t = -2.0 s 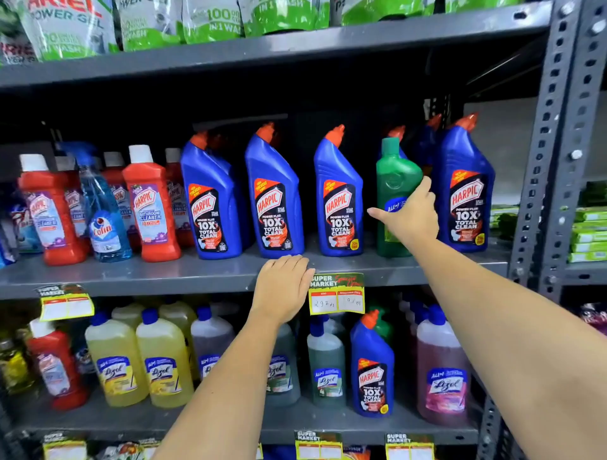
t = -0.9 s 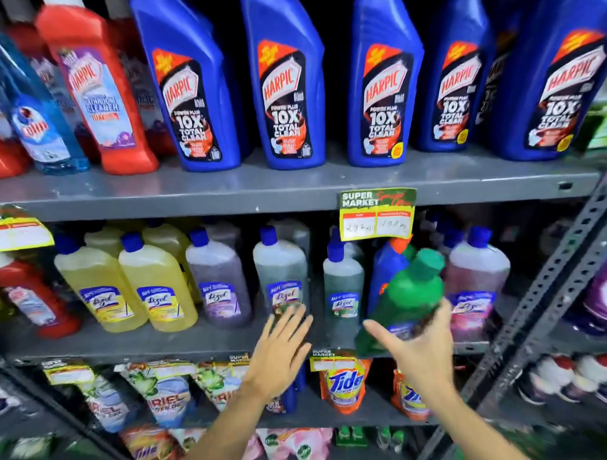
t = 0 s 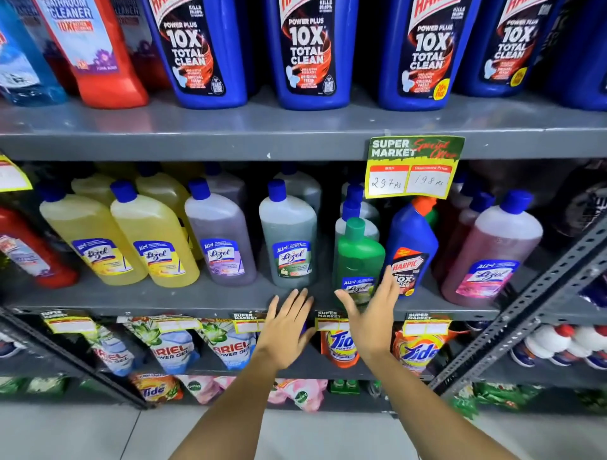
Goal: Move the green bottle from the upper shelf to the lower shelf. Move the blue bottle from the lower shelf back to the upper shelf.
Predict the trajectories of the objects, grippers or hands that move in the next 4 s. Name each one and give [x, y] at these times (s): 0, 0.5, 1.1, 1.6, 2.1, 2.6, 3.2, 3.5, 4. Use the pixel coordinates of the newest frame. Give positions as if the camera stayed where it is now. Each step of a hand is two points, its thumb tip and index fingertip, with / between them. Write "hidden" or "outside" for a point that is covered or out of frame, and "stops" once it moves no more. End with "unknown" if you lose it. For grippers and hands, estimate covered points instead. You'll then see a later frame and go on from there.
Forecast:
blue Harpic toilet cleaner bottle: [410, 249] [409, 247] [472, 289] outside outside outside outside outside outside
left hand: [312, 327]/[308, 298] [314, 326]/[308, 295] [335, 258]/[349, 236] [366, 132]/[349, 120] [363, 134]/[347, 122] [363, 133]/[347, 120] [364, 132]/[346, 120] [365, 133]/[347, 121] [352, 140]/[340, 104]
right hand: [339, 286]/[385, 265] [379, 279]/[435, 260] [414, 317]/[472, 287] [585, 113]/outside [504, 57]/[606, 15] [488, 83]/[595, 31] [475, 82]/[552, 44] [476, 82]/[560, 37] [520, 56]/outside

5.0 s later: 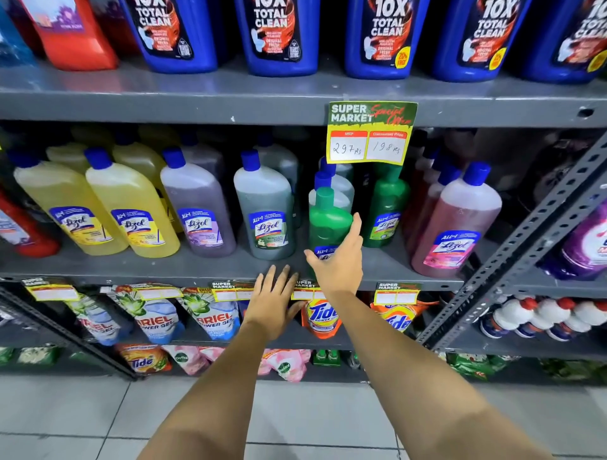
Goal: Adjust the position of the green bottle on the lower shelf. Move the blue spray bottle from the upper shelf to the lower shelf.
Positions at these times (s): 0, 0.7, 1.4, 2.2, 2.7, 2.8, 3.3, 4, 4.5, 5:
green Lizol bottle: [328, 233] [387, 229] [389, 226] [392, 224] [396, 219] [396, 219] hidden hidden hidden hidden
blue Colin spray bottle: [9, 36] [9, 36] [9, 36] [9, 36] [9, 36] [9, 36] [9, 36] [9, 36] outside outside
left hand: [302, 299]/[294, 271] [302, 299]/[294, 270] [302, 299]/[295, 271] [303, 298]/[296, 270] [263, 253]/[262, 237] [225, 231]/[226, 216] outside outside outside outside
right hand: [307, 251]/[356, 215] [361, 245]/[414, 212] [363, 244]/[412, 208] [363, 242]/[411, 204] [372, 230]/[399, 205] [346, 205]/[368, 173] outside outside outside outside

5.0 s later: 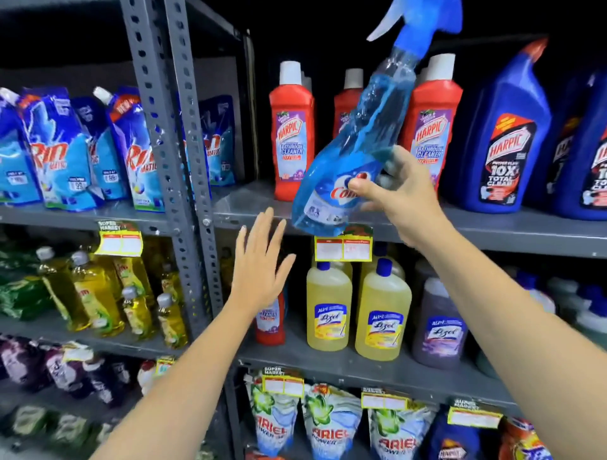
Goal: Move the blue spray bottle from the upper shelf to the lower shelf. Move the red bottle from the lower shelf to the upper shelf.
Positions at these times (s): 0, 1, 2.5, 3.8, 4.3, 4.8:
blue Colin spray bottle: [365, 133] [334, 313] [315, 303] stops
red Harpic bathroom cleaner bottle: [270, 318] [270, 318] [270, 318] [335, 81] [348, 133] [350, 134]
left hand: [290, 253]/[280, 223] [285, 383]/[281, 352] [281, 386]/[278, 354] [290, 216]/[286, 184] [307, 219]/[300, 206] [307, 219]/[299, 205]
right hand: [350, 181]/[363, 158] [331, 338]/[345, 318] [268, 303]/[283, 279] [324, 96]/[335, 82] [343, 138]/[353, 130] [332, 188]/[353, 159]

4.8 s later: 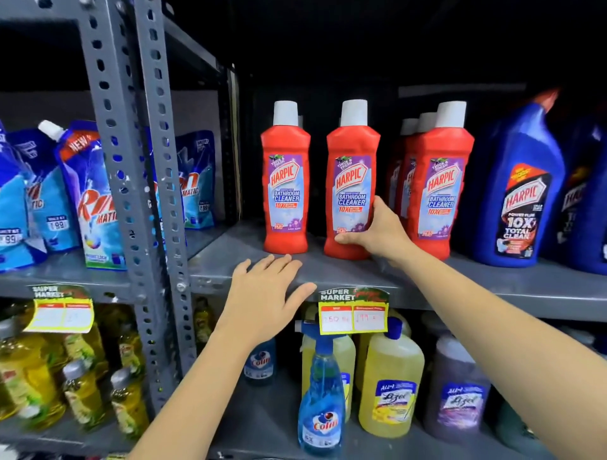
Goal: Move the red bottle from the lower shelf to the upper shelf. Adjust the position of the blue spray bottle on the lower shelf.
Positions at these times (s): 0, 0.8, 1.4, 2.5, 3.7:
blue Colin spray bottle: [322, 392] [322, 392] [322, 392] [294, 378] [256, 356]
left hand: [309, 283]/[296, 263] [311, 282]/[297, 263] [278, 361]/[277, 326] outside/[248, 424] outside/[247, 427]
right hand: [333, 242]/[354, 208] [342, 243]/[353, 215] [406, 279]/[405, 268] [288, 420]/[309, 395] [255, 395]/[270, 377]

